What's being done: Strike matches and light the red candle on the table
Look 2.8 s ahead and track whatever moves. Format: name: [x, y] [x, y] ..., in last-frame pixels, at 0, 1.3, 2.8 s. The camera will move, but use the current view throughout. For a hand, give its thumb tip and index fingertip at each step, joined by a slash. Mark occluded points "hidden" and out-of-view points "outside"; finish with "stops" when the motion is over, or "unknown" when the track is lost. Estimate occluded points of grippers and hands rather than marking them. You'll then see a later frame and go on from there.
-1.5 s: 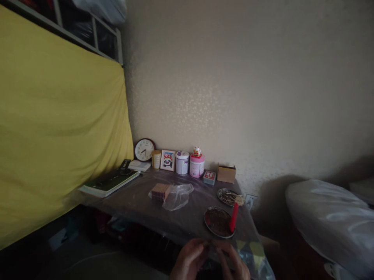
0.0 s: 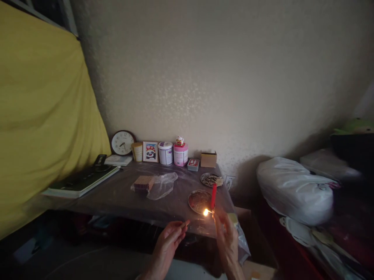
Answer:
small brown matchbox: [185, 225] [165, 233] [166, 233]
wooden matchstick: [209, 212] [221, 196] [220, 185]
left hand: [180, 227]/[182, 225] [156, 234]/[162, 230] [157, 235]/[162, 230]
right hand: [217, 217]/[214, 215] [227, 198]/[226, 198] [224, 186]/[224, 188]

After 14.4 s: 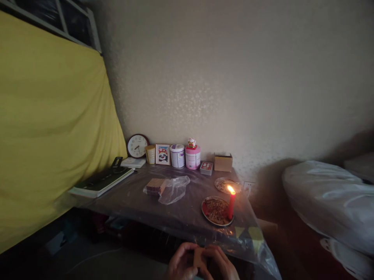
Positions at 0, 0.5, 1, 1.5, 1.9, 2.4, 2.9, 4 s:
left hand: [195, 269]/[198, 250] [193, 268]/[197, 250] [193, 266]/[197, 250] [190, 264]/[196, 250] [190, 264]/[195, 250] [190, 264]/[196, 251] [187, 262]/[194, 250] [186, 261]/[194, 250]

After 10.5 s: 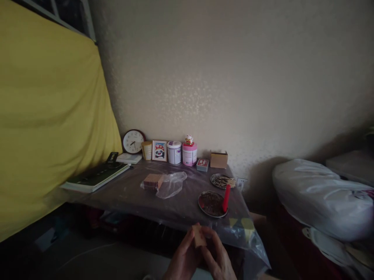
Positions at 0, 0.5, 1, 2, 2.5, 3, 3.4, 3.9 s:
small brown matchbox: [199, 236] [200, 237] [201, 238] [202, 250] [201, 252] stops
left hand: [193, 231]/[202, 225] [192, 231]/[199, 223] [192, 232]/[199, 223] [197, 238]/[207, 237] [198, 240]/[207, 241] [200, 241]/[207, 243] [198, 241]/[206, 243] [197, 241]/[205, 246]
right hand: [203, 246]/[201, 230] [203, 244]/[201, 233] [204, 242]/[203, 236] [211, 234]/[210, 240] [212, 236]/[209, 236] [211, 242]/[205, 243] [211, 243]/[206, 244] [209, 244]/[205, 244]

